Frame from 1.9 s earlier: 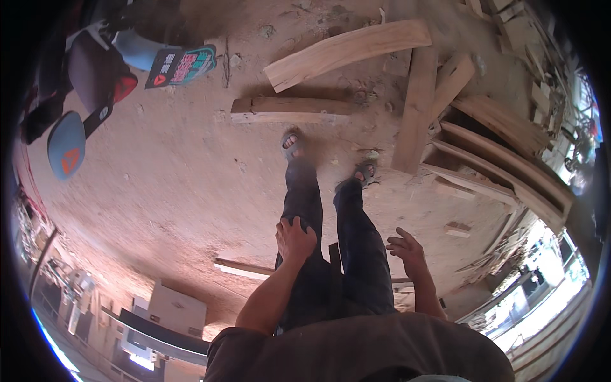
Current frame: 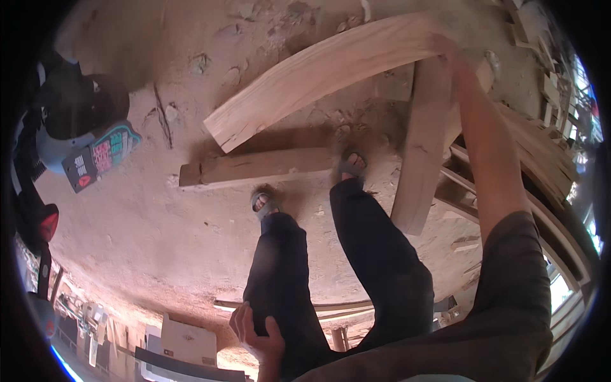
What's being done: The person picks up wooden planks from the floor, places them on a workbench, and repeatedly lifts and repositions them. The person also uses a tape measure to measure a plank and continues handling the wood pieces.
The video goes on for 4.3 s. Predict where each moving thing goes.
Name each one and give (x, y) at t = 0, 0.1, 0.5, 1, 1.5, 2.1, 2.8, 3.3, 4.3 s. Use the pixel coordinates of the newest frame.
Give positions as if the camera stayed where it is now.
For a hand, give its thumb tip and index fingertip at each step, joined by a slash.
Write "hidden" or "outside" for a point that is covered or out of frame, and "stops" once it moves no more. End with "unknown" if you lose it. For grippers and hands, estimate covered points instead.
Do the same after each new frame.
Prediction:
thick cracked wooden plank: (323, 69) (317, 73) (353, 201) (259, 265) (221, 273) (303, 336) (432, 354) (458, 343) (458, 369)
left hand: (269, 319)/(252, 308) (272, 317)/(254, 306) (303, 312)/(286, 300) (288, 312)/(275, 295) (211, 327)/(215, 308) outside (440, 357)/(437, 353) (466, 353)/(463, 342) (480, 352)/(486, 352)
right hand: (429, 45)/(426, 37) (434, 49)/(432, 38) (427, 210)/(456, 168) (315, 344)/(308, 339) (286, 377)/(285, 363) outside/(346, 379) (417, 362)/(421, 354) (450, 331)/(446, 322) (453, 343)/(460, 340)

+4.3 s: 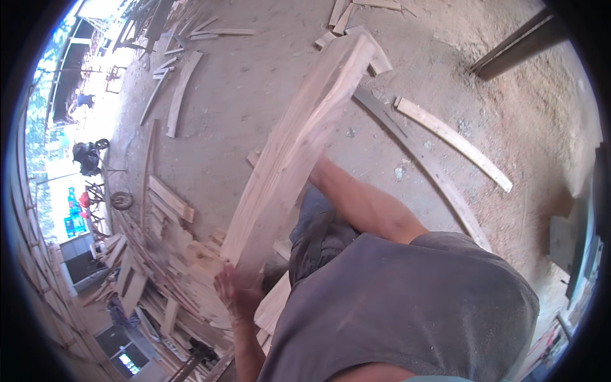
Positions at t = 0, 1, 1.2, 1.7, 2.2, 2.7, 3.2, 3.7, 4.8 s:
thick cracked wooden plank: (294, 148) (246, 33) (223, 21) outside outside outside outside outside outside
left hand: (257, 274)/(230, 261) (176, 93)/(161, 84) (170, 70)/(153, 64) (173, 26)/(159, 23) outside outside outside outside outside
right hand: (306, 125)/(285, 123) (287, 11)/(280, 11) outside outside outside outside outside outside outside

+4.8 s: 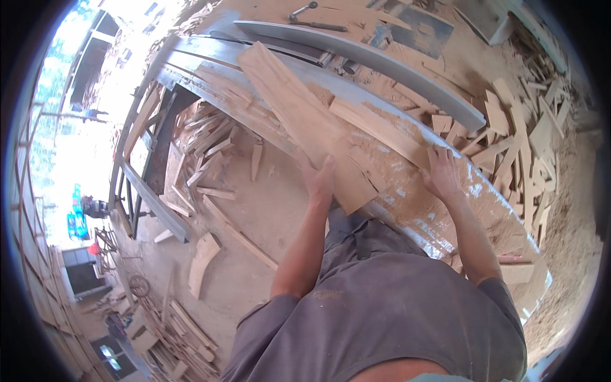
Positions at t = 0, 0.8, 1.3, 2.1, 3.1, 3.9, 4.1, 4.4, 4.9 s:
thick cracked wooden plank: (307, 124) (322, 119) (303, 138) (335, 80) (341, 71) (325, 62) (327, 61) (344, 68) (340, 62)
thin wooden push stick: (382, 131) (438, 173) (354, 99) (443, 183) (444, 173) (432, 160) (428, 156) (439, 167) (438, 159)
left hand: (331, 156)/(304, 146) (319, 88)/(274, 97) (271, 109)/(260, 107) (340, 94)/(315, 96) (405, 139)/(365, 106) (391, 122)/(352, 95) (390, 119)/(350, 94) (394, 118)/(353, 94) (393, 120)/(357, 95)
right hand: (425, 172)/(431, 147) (466, 231)/(463, 207) (386, 123)/(371, 109) (469, 250)/(468, 229) (469, 229)/(463, 203) (456, 216)/(449, 189) (452, 212)/(446, 184) (464, 224)/(458, 199) (466, 216)/(464, 196)

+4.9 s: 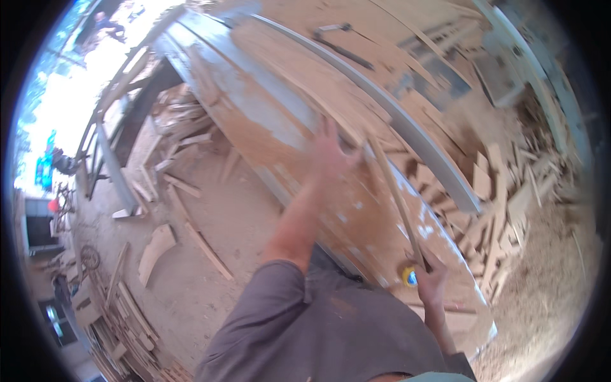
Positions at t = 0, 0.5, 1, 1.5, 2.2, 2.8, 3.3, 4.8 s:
thick cracked wooden plank: (315, 78) (306, 80) (305, 78) (302, 74) (272, 56) (262, 47) (252, 44) (232, 30)
thin wooden push stick: (397, 201) (388, 200) (391, 200) (388, 192) (349, 145) (320, 113) (293, 91) (243, 58)
left hand: (358, 151)/(326, 117) (349, 152)/(318, 118) (347, 149)/(318, 117) (348, 145)/(317, 113) (311, 110)/(280, 83) (288, 88)/(259, 70) (269, 74)/(242, 59) (238, 51)/(225, 46)
right hand: (418, 267)/(419, 245) (412, 260)/(414, 245) (411, 255)/(413, 241) (412, 250)/(415, 235) (384, 208)/(387, 193) (359, 169)/(361, 155) (329, 138)/(332, 125) (266, 84)/(269, 74)

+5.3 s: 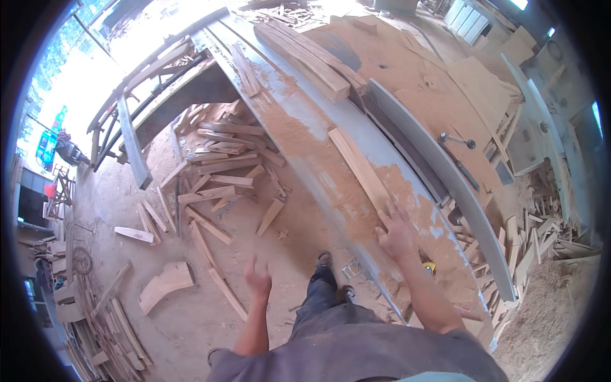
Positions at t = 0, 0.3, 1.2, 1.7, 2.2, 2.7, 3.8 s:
thick cracked wooden plank: (323, 55) (323, 55) (323, 55) (323, 55) (323, 55) (318, 61) (239, 46)
sawn-off wooden beam: (304, 62) (304, 62) (292, 51) (269, 56) (258, 45) (272, 68) (292, 103)
thin wooden push stick: (363, 174) (374, 194) stops
left hand: (265, 264)/(254, 254) (268, 323)/(263, 318) (210, 258)/(204, 253) (222, 154)/(221, 146) (267, 52)/(269, 38) (288, 45)/(303, 34) (229, 54)/(231, 62)
right hand: (381, 231)/(382, 211) (345, 189)/(353, 176) (352, 99)/(350, 109) (312, 132)/(325, 126) (302, 143)/(325, 131) (303, 150)/(324, 140) (311, 152)/(333, 147)

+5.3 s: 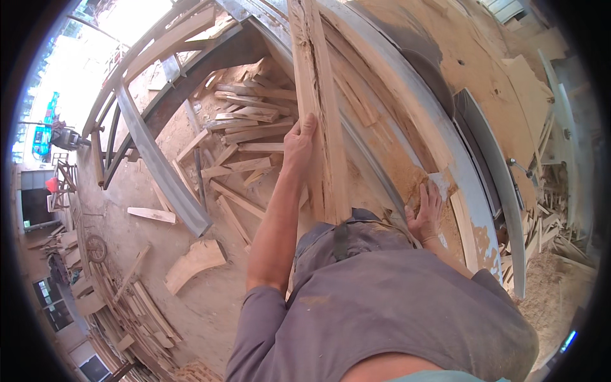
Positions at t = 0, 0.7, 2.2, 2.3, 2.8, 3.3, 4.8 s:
thick cracked wooden plank: (318, 105) (363, 188) (486, 304) (488, 302) (493, 229) (488, 207) (480, 191)
thin wooden push stick: (465, 229) (465, 229) (468, 270) (474, 279) (521, 312) (505, 317) (498, 296)
left hand: (311, 115)/(318, 117) (377, 229)/(361, 207) (470, 281)/(480, 259) (475, 283)/(482, 259) (499, 247)/(484, 231) (488, 218)/(473, 205) (491, 261)/(490, 235)
right hand: (409, 208)/(424, 184) (399, 258)/(376, 248) (475, 300)/(468, 287) (481, 309)/(473, 299) (496, 344)/(497, 331) (486, 352)/(482, 340) (487, 331)/(487, 317)

